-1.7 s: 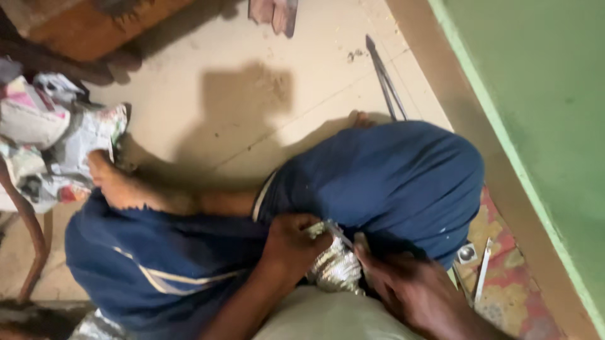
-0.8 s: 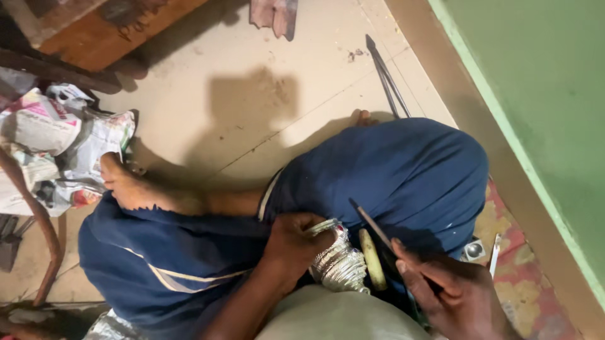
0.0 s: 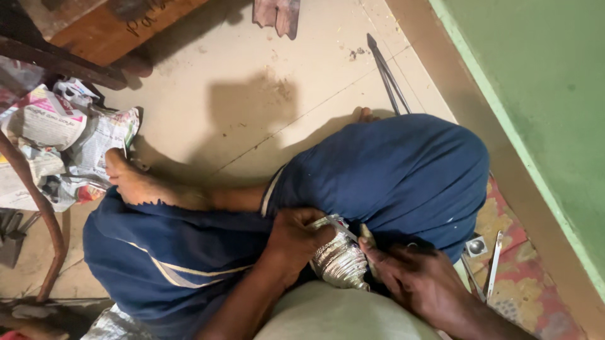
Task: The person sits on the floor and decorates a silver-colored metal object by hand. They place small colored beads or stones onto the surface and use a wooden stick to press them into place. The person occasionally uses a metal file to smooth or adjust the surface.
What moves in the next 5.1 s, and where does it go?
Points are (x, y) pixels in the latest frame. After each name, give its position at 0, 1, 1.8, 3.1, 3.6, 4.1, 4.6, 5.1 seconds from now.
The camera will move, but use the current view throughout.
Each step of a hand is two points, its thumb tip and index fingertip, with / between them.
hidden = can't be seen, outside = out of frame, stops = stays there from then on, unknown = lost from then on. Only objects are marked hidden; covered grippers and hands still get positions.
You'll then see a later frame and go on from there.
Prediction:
ornate silver crown: (338, 255) (336, 255) (336, 257) (364, 262) (361, 219) (364, 220) (369, 218) (369, 217)
thin metal file: (354, 238) (349, 235) (398, 225) (417, 240) (406, 236) (382, 241) (376, 243) (371, 243)
left hand: (332, 232)/(333, 230) (332, 231)/(334, 232) (331, 233)/(335, 229) (342, 273)/(348, 252) (364, 250)/(354, 210) (361, 242)/(357, 219) (358, 236)/(361, 236) (358, 230)/(363, 228)
right hand: (383, 275)/(363, 244) (384, 272)/(364, 243) (420, 255)/(413, 231) (440, 286)/(432, 256) (427, 271)/(422, 242) (409, 272)/(400, 245) (402, 274)/(390, 248) (399, 273)/(390, 251)

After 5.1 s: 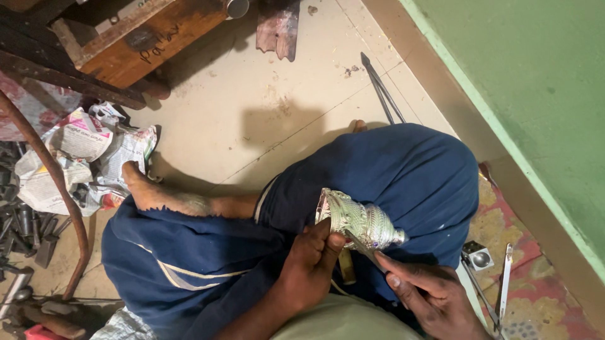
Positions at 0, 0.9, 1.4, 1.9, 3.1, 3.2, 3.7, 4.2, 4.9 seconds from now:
thin metal file: (367, 251) (357, 245) (359, 242) (361, 242) (361, 239) (361, 238) (357, 237) (363, 242) (368, 237)
left hand: (344, 232)/(351, 233) (345, 232)/(346, 234) (344, 230)/(345, 232) (343, 228)/(347, 230) (345, 221)/(354, 223) (345, 221)/(352, 226) (342, 223)/(349, 227) (344, 221)/(347, 224) (351, 221)/(349, 223)
right hand: (395, 282)/(385, 259) (397, 278)/(384, 260) (397, 277)/(384, 256) (394, 272)/(379, 252) (386, 275)/(377, 248) (386, 274)/(376, 247) (384, 270)/(375, 249) (387, 272)/(380, 254) (390, 266)/(382, 246)

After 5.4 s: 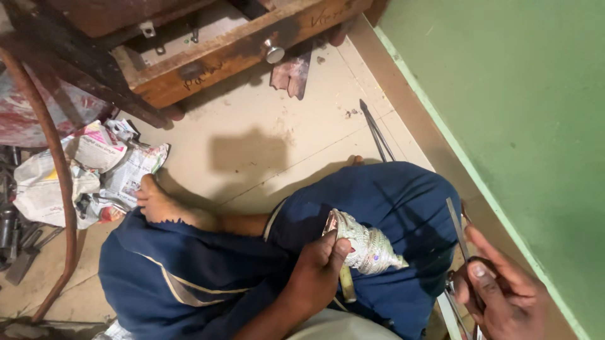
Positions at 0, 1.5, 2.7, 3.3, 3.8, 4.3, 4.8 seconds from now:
ornate silver crown: (361, 246) (305, 260) (281, 283) (280, 275) stops
thin metal file: (459, 234) (336, 199) (329, 220) (318, 266) (308, 274) (312, 274) (318, 277)
left hand: (346, 240)/(348, 248) (321, 235)/(309, 250) (298, 281)/(287, 247) (295, 276)/(275, 240) (295, 282)/(278, 244) (297, 282)/(283, 246) (297, 281)/(283, 246)
right hand: (473, 270)/(471, 238) (336, 226)/(327, 214) (331, 254)/(325, 251) (345, 279)/(326, 254) (332, 288)/(312, 269) (343, 289)/(320, 272) (345, 287)/(324, 273)

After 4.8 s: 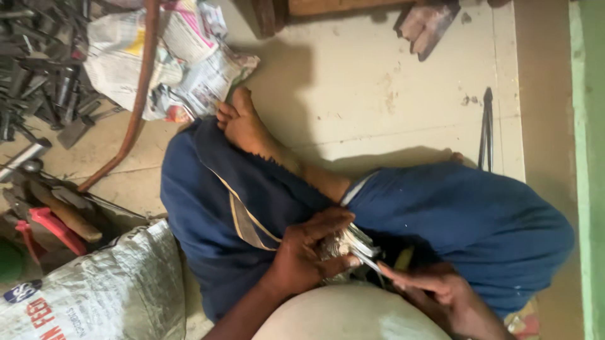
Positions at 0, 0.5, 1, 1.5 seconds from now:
thin metal file: (369, 262) (359, 256) (348, 249) (359, 212)
right hand: (393, 282)/(378, 261) (385, 280)/(369, 257) (386, 273)/(367, 249) (367, 245)/(359, 205)

